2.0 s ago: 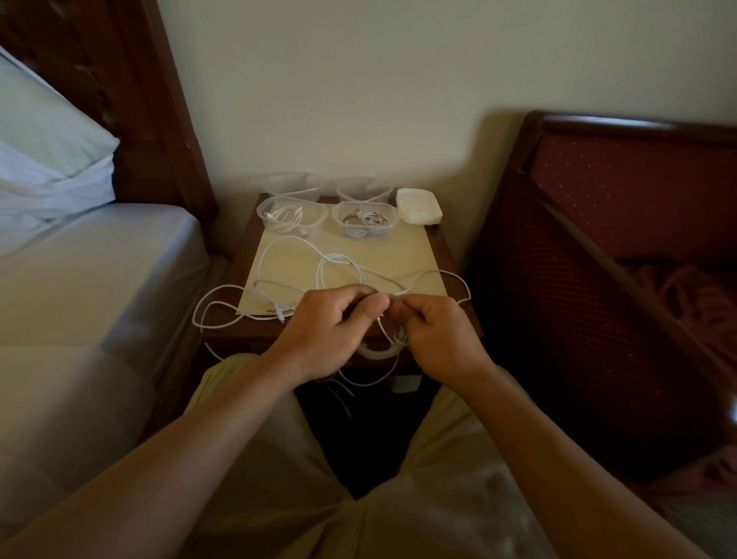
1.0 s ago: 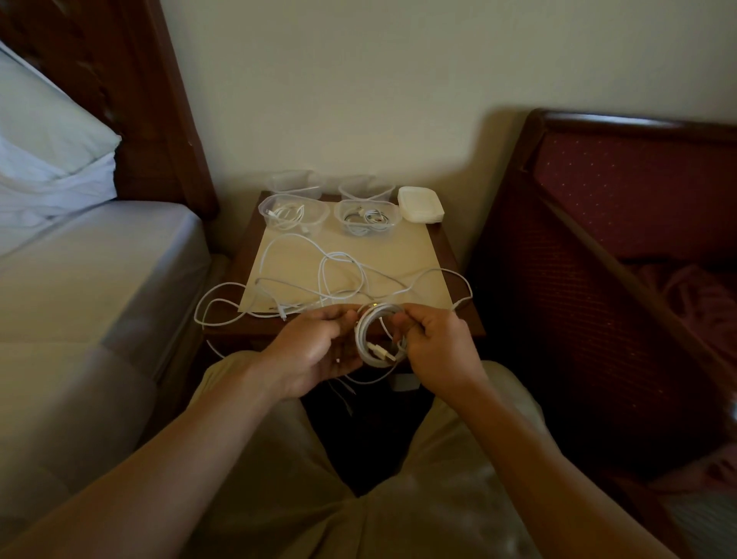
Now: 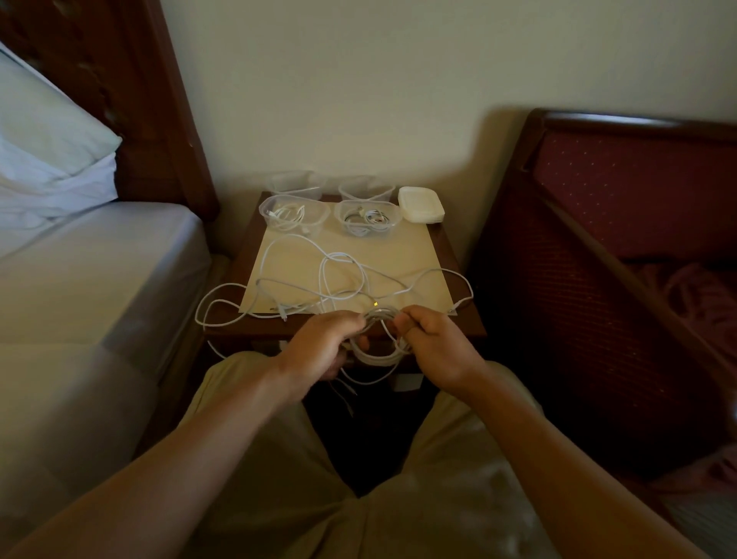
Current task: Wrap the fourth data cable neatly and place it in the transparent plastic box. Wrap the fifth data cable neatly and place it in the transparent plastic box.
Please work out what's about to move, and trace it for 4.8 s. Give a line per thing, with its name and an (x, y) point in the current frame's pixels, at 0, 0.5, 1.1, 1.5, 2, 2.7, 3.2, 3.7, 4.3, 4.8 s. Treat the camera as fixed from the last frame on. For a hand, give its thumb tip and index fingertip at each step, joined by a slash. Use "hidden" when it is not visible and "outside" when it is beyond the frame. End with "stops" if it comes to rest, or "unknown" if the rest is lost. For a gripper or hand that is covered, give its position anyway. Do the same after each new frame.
white data cable: (378, 337) (368, 307) (377, 302) (364, 264) (354, 219) (312, 179) (304, 199) (294, 205) stops
left hand: (358, 321)/(368, 339) (347, 280)/(365, 295) (358, 280)/(370, 306) (341, 239)/(352, 262) (338, 205)/(348, 221) (299, 185)/(300, 177) (284, 203)/(278, 210) (289, 211)/(282, 214) (310, 214)/(286, 214) (302, 212)/(286, 215)
right hand: (394, 311)/(386, 332) (392, 307)/(385, 337) (400, 295)/(388, 322) (389, 261)/(369, 271) (375, 223)/(365, 228) (330, 182)/(323, 185) (321, 198)/(322, 205) (309, 200)/(311, 201) (306, 214)/(314, 209) (311, 207)/(312, 204)

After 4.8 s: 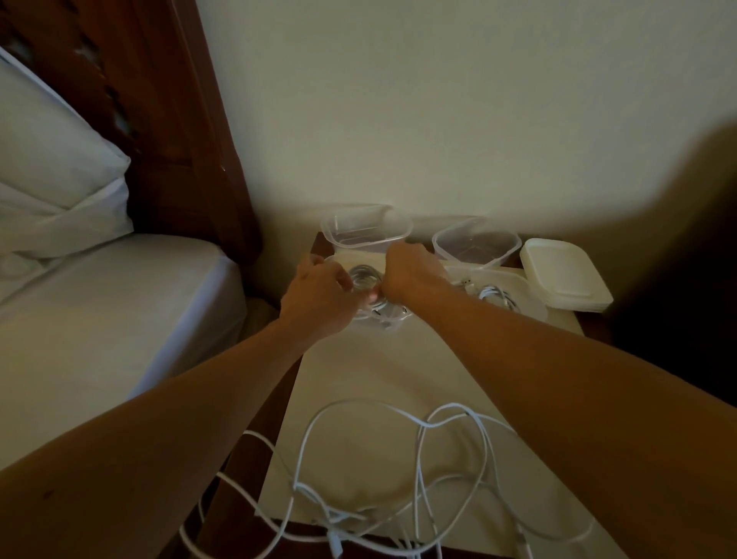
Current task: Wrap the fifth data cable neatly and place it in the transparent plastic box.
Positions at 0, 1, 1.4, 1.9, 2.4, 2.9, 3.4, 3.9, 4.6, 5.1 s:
white data cable: (367, 284) (373, 284) (373, 299) stops
white USB data cable: (366, 475) (366, 475) (366, 475) (366, 475) (446, 465) outside outside outside outside outside
left hand: (378, 292)/(351, 288) (374, 285)/(350, 274) (391, 260)/(384, 263) outside/(459, 509) (371, 434)/(423, 430) (477, 498)/(506, 486) outside/(414, 529) outside (326, 524)/(347, 475) (409, 465)/(395, 450)
right hand: (391, 277)/(392, 273) (382, 273)/(402, 281) (458, 279)/(451, 289) (524, 534)/(521, 457) (534, 485)/(537, 422) (576, 452)/(580, 413) (590, 531)/(579, 488) (460, 526)/outside outside/(718, 473) (650, 534)/(615, 503)

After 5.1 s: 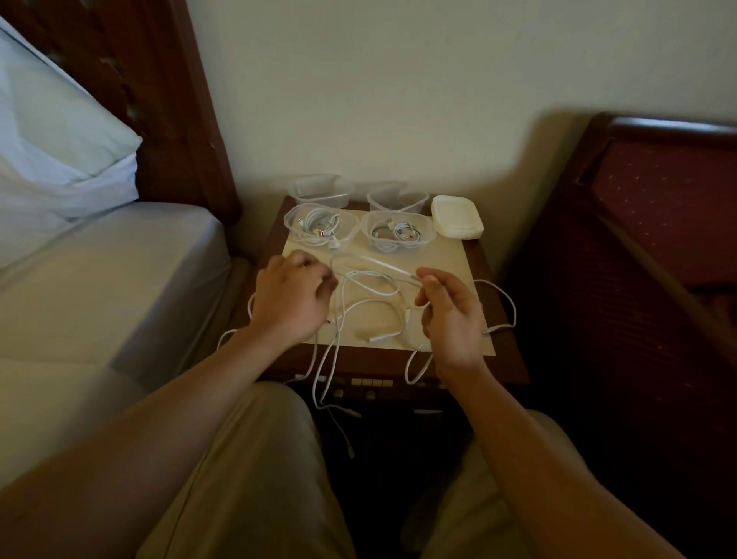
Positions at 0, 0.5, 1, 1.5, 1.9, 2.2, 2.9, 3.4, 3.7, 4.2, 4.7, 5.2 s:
white USB data cable: (386, 269) (371, 261) (488, 255) (496, 237) (379, 269) (377, 252) (482, 239) (378, 249) (376, 264) (432, 258) (356, 208) (364, 254)
left hand: (332, 279)/(328, 280) (377, 234)/(391, 225) (308, 308)/(316, 277) (365, 307)/(361, 267) (366, 275)/(367, 281) (373, 254)/(380, 247) (325, 283)/(335, 251) (345, 239)/(358, 252) (342, 250)/(358, 260) (361, 289)/(351, 308) (336, 149)/(362, 154) (349, 260)/(353, 266)
right hand: (428, 280)/(417, 272) (368, 290)/(356, 288) (479, 263)/(462, 266) (476, 243)/(456, 249) (361, 297)/(366, 283) (362, 285)/(354, 293) (457, 250)/(432, 264) (357, 320)/(368, 305) (381, 308)/(377, 312) (462, 238)/(445, 240) (345, 322)/(345, 295) (377, 276)/(380, 268)

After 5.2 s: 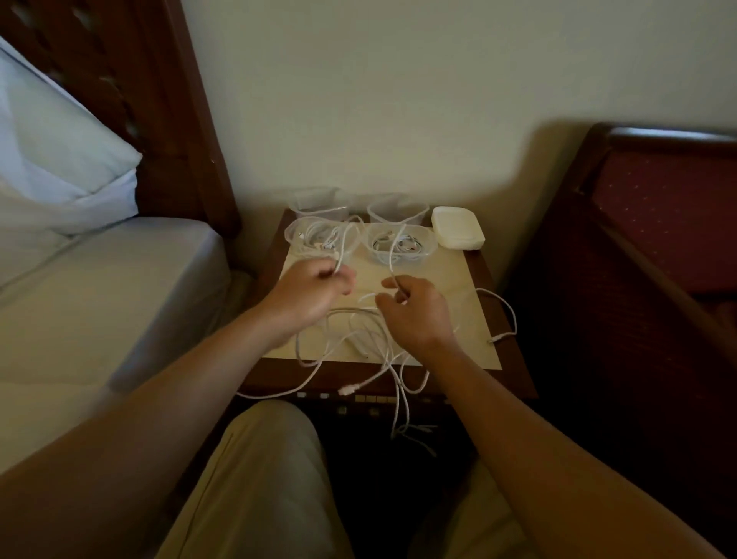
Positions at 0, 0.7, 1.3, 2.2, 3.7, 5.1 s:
white USB data cable: (368, 271) (393, 329) (393, 294) (400, 313) (472, 456) (403, 417)
left hand: (352, 275)/(356, 282) (340, 352)/(357, 317) (343, 256)/(353, 250) (394, 284)/(408, 274) (385, 377)/(415, 309) (342, 349)/(363, 359)
right hand: (380, 291)/(383, 282) (378, 366)/(387, 359) (430, 334)/(427, 323) (363, 335)/(368, 341) (417, 385)/(415, 356) (423, 461)/(394, 506)

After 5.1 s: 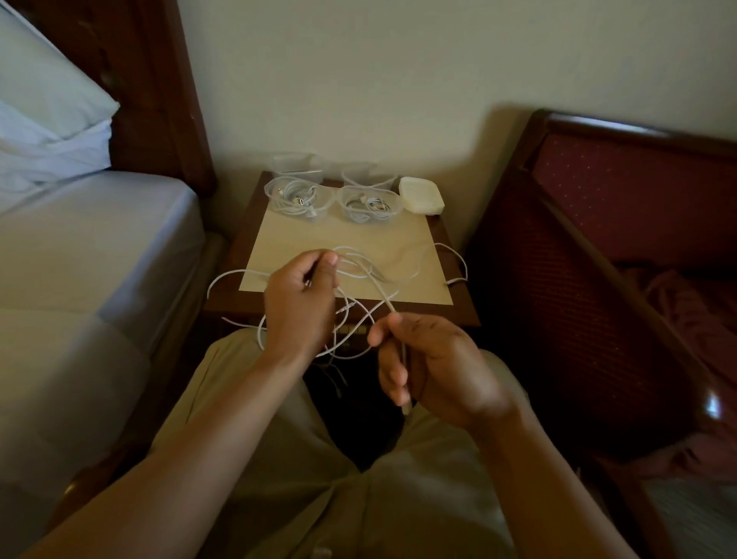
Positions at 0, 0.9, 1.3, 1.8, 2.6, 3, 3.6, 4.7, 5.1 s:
white USB data cable: (374, 294) (386, 323) (394, 354) (426, 310) (393, 344) (397, 358) (388, 355) (382, 320) (401, 359)
left hand: (327, 252)/(344, 260) (402, 363)/(391, 357) (397, 301)/(401, 310) (416, 342)/(412, 375) (384, 291)/(407, 310) (387, 311)/(402, 320) (388, 295)/(414, 312) (391, 368)/(396, 371) (393, 337)/(384, 331)
right hand: (389, 316)/(368, 342) (401, 320)/(392, 345) (401, 298)/(393, 340) (438, 265)/(405, 273) (408, 283)/(397, 310) (417, 276)/(386, 304) (407, 281)/(397, 302) (369, 304)/(375, 331) (388, 308)/(386, 369)

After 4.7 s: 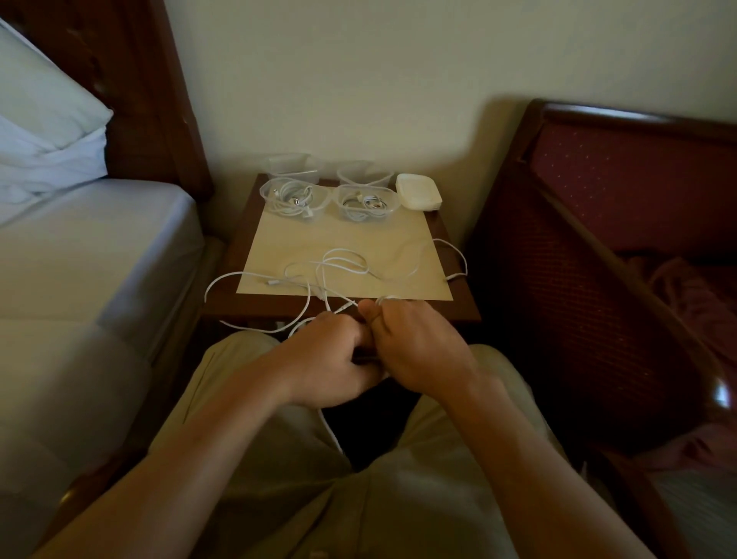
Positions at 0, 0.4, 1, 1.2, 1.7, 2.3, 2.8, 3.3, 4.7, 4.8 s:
white USB data cable: (378, 317) (397, 356) (422, 296) (401, 313) (393, 337) (408, 321) (383, 335) (428, 295) (393, 345) (389, 347)
left hand: (388, 366)/(393, 369) (388, 334)/(379, 329) (401, 338)/(411, 350) (393, 362)/(394, 356) (372, 315)/(405, 314) (374, 335)/(369, 340) (372, 300)/(390, 307) (380, 334)/(401, 311) (374, 307)/(392, 311) (374, 302)/(389, 313)
right hand: (364, 302)/(371, 329) (383, 305)/(383, 367) (421, 276)/(396, 283) (378, 311)/(394, 337) (407, 280)/(391, 314) (391, 306)/(395, 344) (408, 274)/(383, 306) (453, 245)/(414, 257) (398, 290)/(398, 331) (391, 291)/(389, 331)

